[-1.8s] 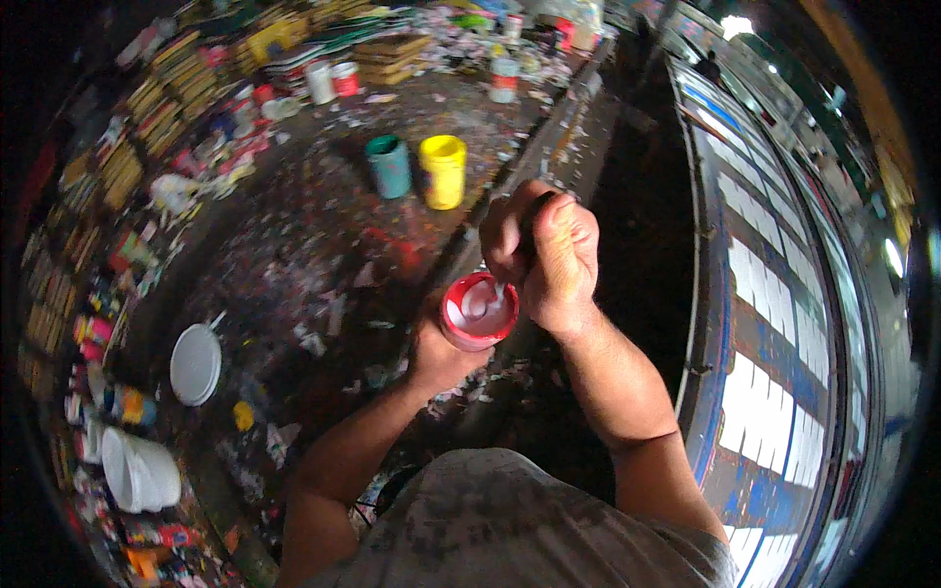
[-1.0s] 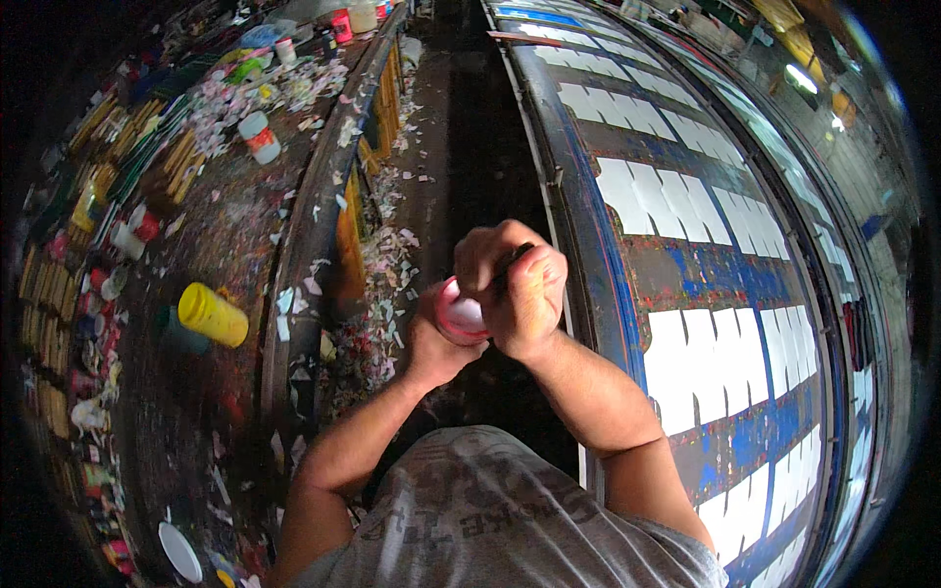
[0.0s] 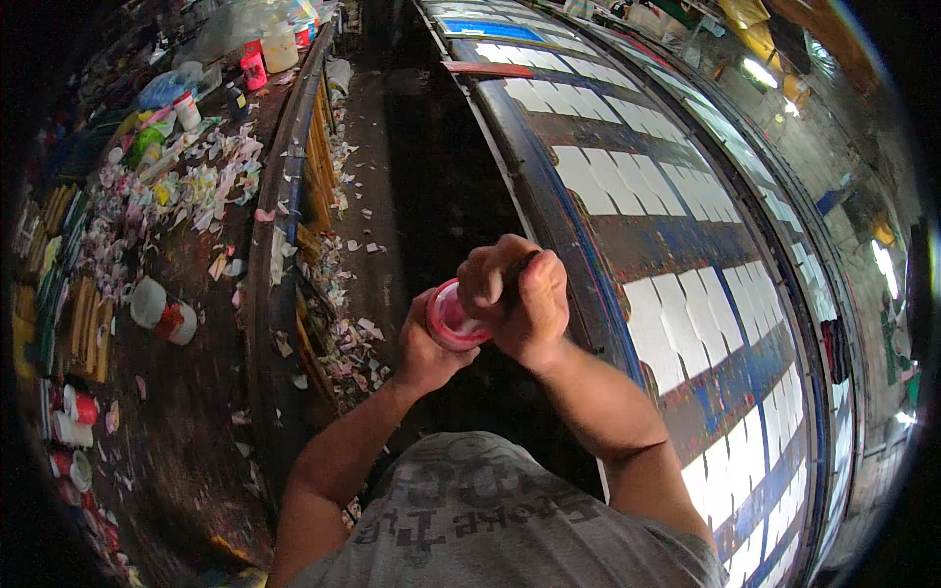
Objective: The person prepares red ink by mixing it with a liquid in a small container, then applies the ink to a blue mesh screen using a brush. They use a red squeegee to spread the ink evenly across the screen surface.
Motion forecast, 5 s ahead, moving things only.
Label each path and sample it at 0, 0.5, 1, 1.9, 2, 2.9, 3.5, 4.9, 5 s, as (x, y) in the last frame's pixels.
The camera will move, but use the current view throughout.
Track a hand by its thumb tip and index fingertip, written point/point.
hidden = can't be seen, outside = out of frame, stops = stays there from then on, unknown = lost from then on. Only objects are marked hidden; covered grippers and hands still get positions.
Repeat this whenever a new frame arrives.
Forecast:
small jar of red ink: (457, 318) (433, 191) (404, 136) (384, 99) (391, 96) (394, 54) (396, 37) (417, 19) (417, 21)
ink-coated stirring stick: (500, 291) (465, 95) (413, 48) (393, 29) (399, 22) (397, 3) outside outside outside
left hand: (480, 346)/(451, 289) (450, 214)/(420, 171) (416, 155)/(395, 118) (398, 112)/(383, 87) (398, 110)/(385, 84) (401, 62)/(389, 46) (401, 43)/(392, 30) (410, 23)/(424, 15) (409, 24)/(425, 17)
right hand: (553, 255)/(486, 286) (490, 71)/(461, 109) (424, 33)/(407, 63) (402, 17)/(390, 39) (403, 13)/(393, 33) outside/(400, 8) outside outside outside

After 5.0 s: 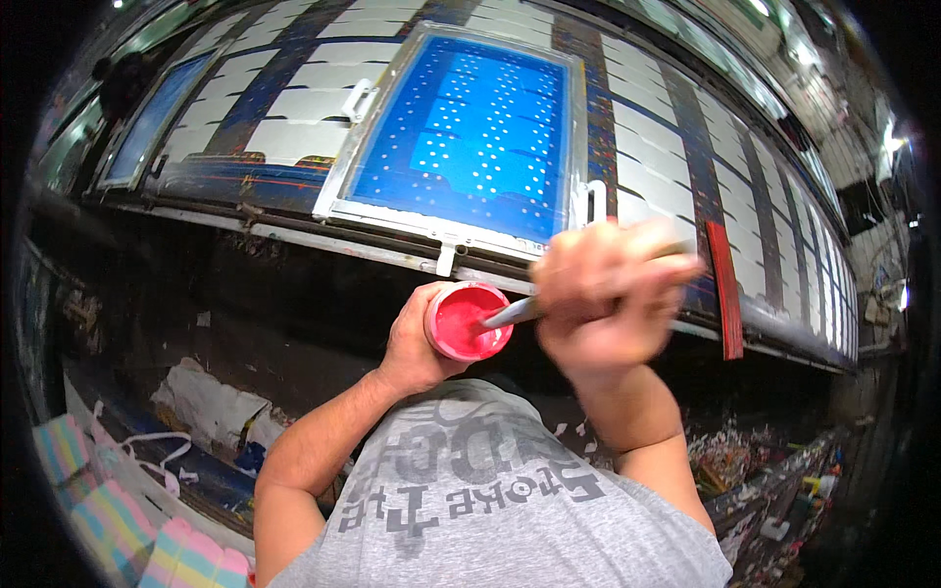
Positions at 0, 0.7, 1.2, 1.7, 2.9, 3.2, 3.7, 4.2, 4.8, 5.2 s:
small jar of red ink: (469, 322) (544, 342) (558, 350) (563, 354) (565, 353) (561, 338) (540, 349) (511, 341) (507, 344) (510, 349)
ink-coated stirring stick: (535, 307) (689, 365) (663, 372) (665, 400) (670, 392) (650, 370) (619, 365) (560, 364) (545, 368) (546, 386)
left hand: (480, 355)/(460, 287) (545, 368)/(550, 312) (560, 382)/(557, 319) (564, 386)/(563, 322) (574, 379)/(573, 323) (563, 366)/(565, 306) (529, 374)/(547, 312) (506, 376)/(526, 309) (503, 376)/(523, 312) (510, 378)/(528, 316)
right hand: (723, 270)/(628, 281) (803, 386)/(761, 364) (755, 421)/(692, 395) (747, 425)/(669, 421) (751, 418)/(677, 410) (745, 418)/(680, 390) (712, 448)/(640, 398) (650, 446)/(561, 404) (634, 471)/(559, 412) (639, 475)/(561, 418)

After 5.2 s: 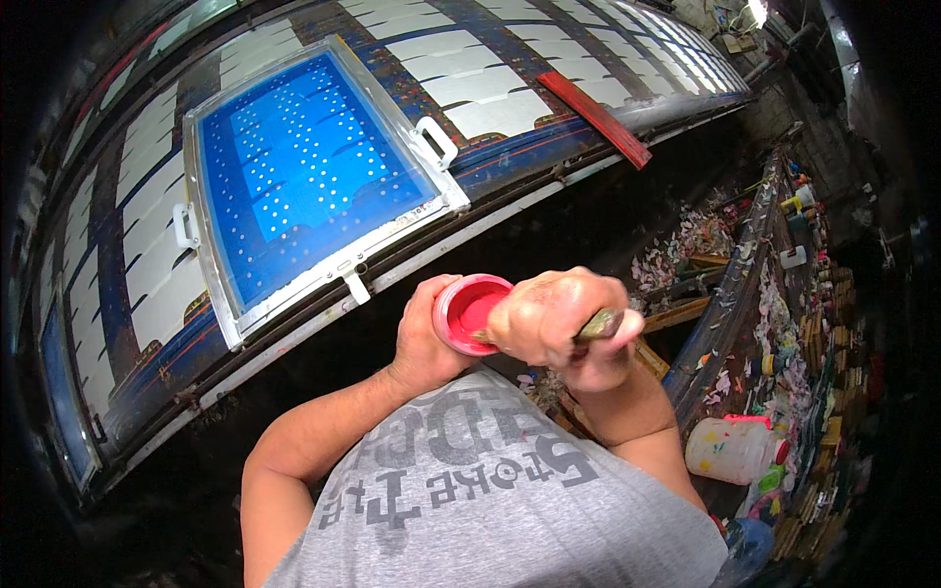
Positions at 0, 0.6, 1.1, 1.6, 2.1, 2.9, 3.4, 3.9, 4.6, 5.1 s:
small jar of red ink: (470, 315) (476, 304) (482, 299) (486, 304) (479, 301) (489, 292) (491, 284) (494, 273) (495, 271) (502, 273)
ink-coated stirring stick: (526, 332) (551, 310) (561, 275) (575, 286) (560, 289) (579, 270) (567, 237) (606, 225) (611, 223) (566, 229)
left hand: (491, 336)/(461, 278) (490, 336)/(463, 269) (496, 330)/(465, 265) (500, 329)/(472, 267) (504, 329)/(471, 263) (506, 323)/(476, 258) (506, 312)/(474, 249) (513, 306)/(480, 239) (508, 300)/(475, 239) (517, 301)/(485, 239)
right hand: (666, 338)/(561, 343) (671, 309)/(567, 321) (682, 284)/(589, 279) (691, 296)/(586, 307) (682, 288)/(575, 321) (721, 270)/(619, 307) (680, 182)/(625, 223) (749, 193)/(695, 213) (751, 197)/(682, 221) (667, 181)/(615, 218)

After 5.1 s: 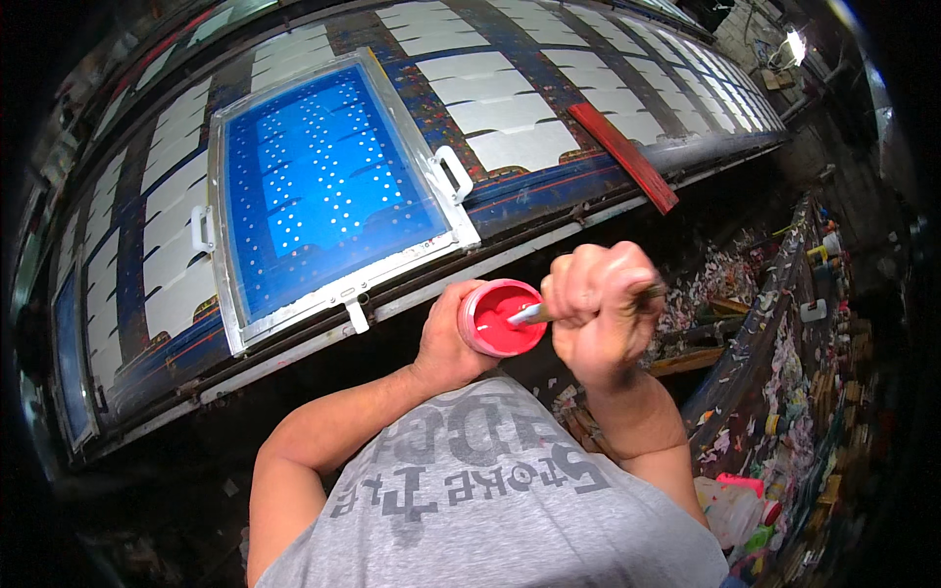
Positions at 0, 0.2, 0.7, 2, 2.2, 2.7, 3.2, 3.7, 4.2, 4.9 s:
ink-coated stirring stick: (547, 310) (613, 299) (548, 312) (617, 305) (592, 310) (610, 308) (555, 317) (588, 315) (565, 328) (582, 314)
right hand: (665, 272)/(608, 297) (796, 286)/(713, 292) (652, 271)/(622, 292) (775, 271)/(707, 291) (753, 265)/(678, 295) (785, 284)/(714, 297) (647, 310)/(562, 335) (684, 315)/(590, 330) (676, 344)/(581, 346) (695, 338)/(593, 339)

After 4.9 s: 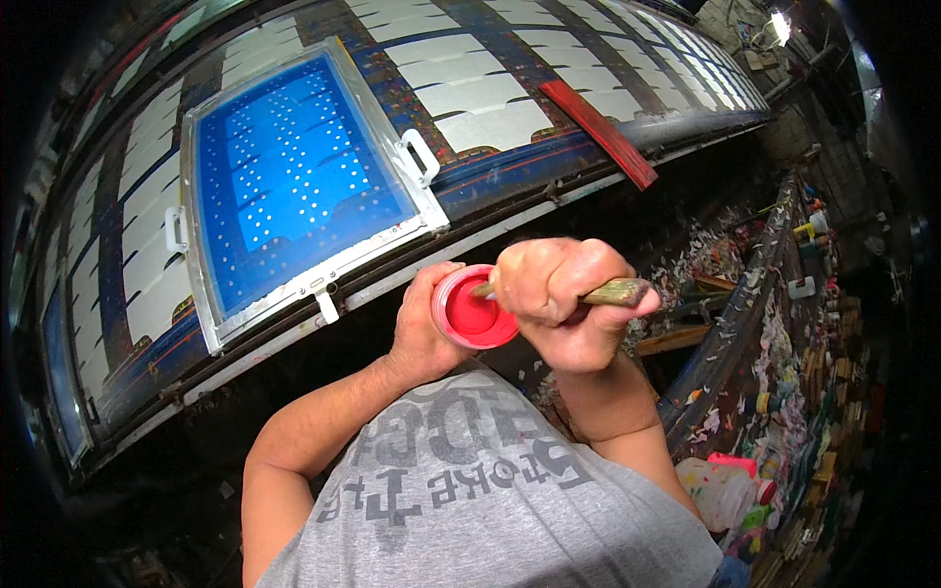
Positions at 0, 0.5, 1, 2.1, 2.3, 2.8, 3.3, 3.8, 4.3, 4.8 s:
small jar of red ink: (473, 307) (469, 290) (480, 299) (478, 301) (463, 298) (456, 302) (431, 308) (311, 265) (275, 229) (306, 215)
ink-coated stirring stick: (538, 293) (521, 315) (543, 283) (539, 287) (516, 315) (493, 307) (475, 340) (257, 247) (355, 128) (387, 119)
left hand: (494, 335)/(459, 266) (492, 327)/(458, 263) (492, 322)/(460, 262) (489, 331)/(459, 265) (483, 329)/(451, 261) (475, 330)/(440, 260) (452, 342)/(412, 267) (339, 299)/(288, 227) (293, 252)/(245, 200) (310, 235)/(275, 186)
right hand: (666, 316)/(554, 319) (658, 306)/(557, 331) (646, 294)/(545, 306) (678, 318)/(554, 322) (653, 314)/(536, 345) (685, 331)/(547, 339) (741, 347)/(568, 372) (539, 119)/(341, 164) (413, 106)/(372, 95) (478, 86)/(455, 79)

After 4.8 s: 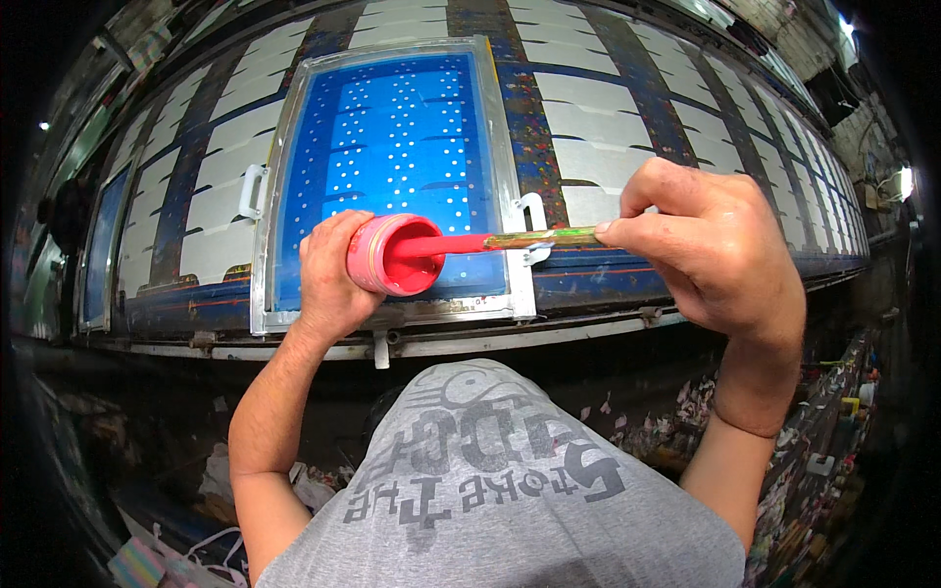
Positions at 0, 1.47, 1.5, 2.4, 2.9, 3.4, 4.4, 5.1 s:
small jar of red ink: (391, 254) (458, 260) (458, 256) (303, 272) (257, 275) (260, 275) (252, 249) (305, 262)
ink-coated stirring stick: (515, 240) (588, 269) (588, 264) (365, 278) (280, 282) (337, 265) (393, 293) (253, 259)
left hand: (389, 272)/(367, 214) (432, 264)/(446, 217) (431, 262)/(446, 215) (281, 283)/(279, 241) (253, 295)/(229, 249) (266, 293)/(229, 250) (262, 290)/(255, 225) (308, 328)/(321, 228)
right hand: (635, 244)/(614, 230) (661, 288)/(664, 279) (660, 285)/(661, 275) (456, 287)/(453, 278) (387, 279)/(347, 275) (467, 285)/(428, 270) (522, 317)/(488, 308) (325, 210)/(316, 210)

